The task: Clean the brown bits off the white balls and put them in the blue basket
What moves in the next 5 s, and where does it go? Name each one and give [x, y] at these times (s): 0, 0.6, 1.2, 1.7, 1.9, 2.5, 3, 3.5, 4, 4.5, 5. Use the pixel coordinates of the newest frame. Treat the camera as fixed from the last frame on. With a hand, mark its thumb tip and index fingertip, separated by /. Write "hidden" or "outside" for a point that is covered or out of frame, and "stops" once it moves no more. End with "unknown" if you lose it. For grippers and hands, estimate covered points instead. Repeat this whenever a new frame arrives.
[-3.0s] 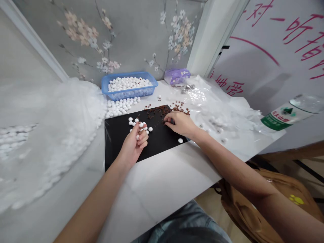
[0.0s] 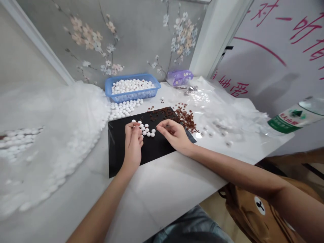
left hand: [140, 126]/[141, 128] [152, 128]/[152, 126] [154, 131]/[152, 129] [207, 130]/[206, 133] [209, 134]/[210, 136] [122, 108]/[122, 105] [134, 113]/[133, 112] [150, 136]/[148, 133] [151, 136]/[149, 133] [152, 136]/[150, 135] [153, 137]/[151, 136]
right hand: [159, 128]/[159, 129] [160, 130]/[160, 132] [161, 126]/[161, 129] [145, 115]/[145, 123] unknown

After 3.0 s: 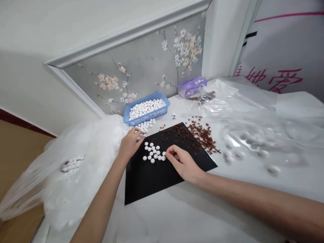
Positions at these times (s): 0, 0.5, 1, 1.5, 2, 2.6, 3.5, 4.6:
small white ball: hidden [160, 159] [161, 159] [161, 160] [160, 160] [148, 153] [146, 150] hidden
left hand: [146, 136]/[146, 135] [158, 163]/[158, 158] [160, 163]/[159, 159] [161, 164]/[159, 162] [161, 164]/[160, 163] [150, 157]/[148, 153] [139, 140]/[139, 137] [160, 160]/[160, 155]
right hand: [165, 153]/[168, 157] [164, 159]/[165, 163] [165, 160]/[165, 162] [165, 162]/[168, 164] [165, 163]/[167, 164] [177, 144]/[181, 141] [179, 139]/[177, 140] [164, 157]/[167, 161]

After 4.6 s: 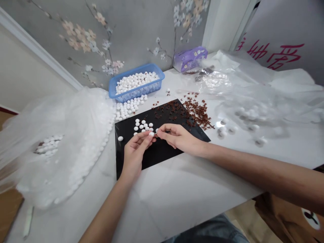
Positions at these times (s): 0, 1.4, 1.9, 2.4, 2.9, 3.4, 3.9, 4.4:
small white ball: [151, 134] [152, 136] [152, 137] [153, 138] [132, 133] [133, 139] [133, 139] hidden
small white ball: [120, 138] [120, 138] [120, 138] [120, 138] [118, 138] [116, 138] [133, 137] [154, 137]
left hand: [152, 136]/[151, 132] [153, 137]/[153, 133] [153, 139]/[154, 136] [154, 140]/[154, 138] [132, 134]/[132, 132] [121, 136]/[125, 131] [119, 137]/[119, 139] [153, 139]/[153, 135]
right hand: [156, 132]/[159, 137] [156, 132]/[159, 136] [155, 135]/[159, 137] [155, 139]/[160, 137] [163, 134]/[166, 132] [168, 130]/[167, 132] [166, 130]/[166, 132] [159, 136]/[164, 141]

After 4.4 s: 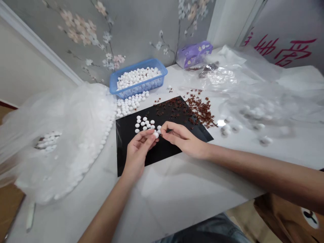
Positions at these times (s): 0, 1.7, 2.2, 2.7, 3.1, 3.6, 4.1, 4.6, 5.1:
small white ball: [156, 134] [155, 137] [157, 142] [153, 142] [149, 142] stops
small white ball: hidden hidden hidden hidden hidden hidden [147, 127] [156, 129] [157, 130]
left hand: [155, 136]/[155, 132] [154, 137]/[154, 138] [158, 142]/[158, 142] [157, 146]/[161, 139] [140, 135]/[142, 127] [127, 114]/[128, 112] [151, 131]/[145, 125] [157, 133]/[156, 127] [157, 134]/[156, 128]

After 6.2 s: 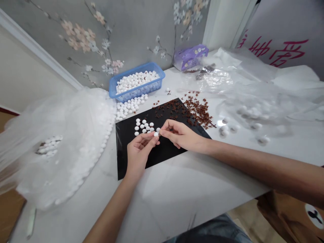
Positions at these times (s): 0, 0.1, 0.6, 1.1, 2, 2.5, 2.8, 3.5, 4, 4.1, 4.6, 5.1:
small white ball: [156, 134] [156, 134] [157, 135] [156, 136] [155, 133] [147, 130] [145, 133] hidden hidden hidden hidden hidden
small white ball: hidden hidden hidden hidden hidden hidden hidden hidden hidden hidden [141, 119] [157, 127]
left hand: [158, 138]/[156, 134] [158, 138]/[156, 134] [159, 140]/[156, 135] [158, 141]/[156, 136] [154, 134]/[156, 134] [148, 135]/[147, 131] [149, 135]/[144, 133] [125, 126]/[122, 118] [124, 125]/[124, 120] [124, 124]/[125, 121] [141, 122]/[139, 118] [160, 130]/[157, 127]
right hand: [160, 132]/[162, 134] [160, 132]/[162, 134] [159, 134]/[162, 135] [159, 135]/[163, 137] [162, 124]/[165, 128] [177, 117]/[174, 119] [175, 116]/[173, 118] [174, 117]/[171, 118] [173, 119]/[171, 119] [172, 121]/[171, 121] [170, 119]/[168, 121] [166, 118]/[167, 120]

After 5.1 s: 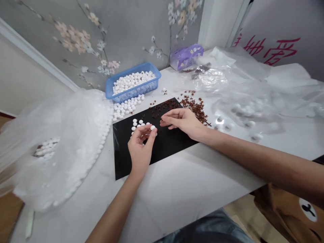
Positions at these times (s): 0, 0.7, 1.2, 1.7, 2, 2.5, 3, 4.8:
small white ball: [153, 128] [159, 130] [158, 129] [158, 129] [158, 129] [158, 129] [130, 128] hidden
left hand: [156, 130]/[153, 128] [161, 133]/[158, 132] [159, 132]/[157, 130] [159, 133]/[158, 130] [159, 133]/[157, 130] [160, 133]/[158, 130] [131, 130]/[130, 129] unknown
right hand: [161, 119]/[163, 120] [163, 123]/[161, 126] [163, 132]/[159, 128] [162, 133]/[160, 129] [162, 133]/[159, 130] [162, 133]/[159, 130] [164, 132]/[162, 131] [158, 137]/[158, 138]

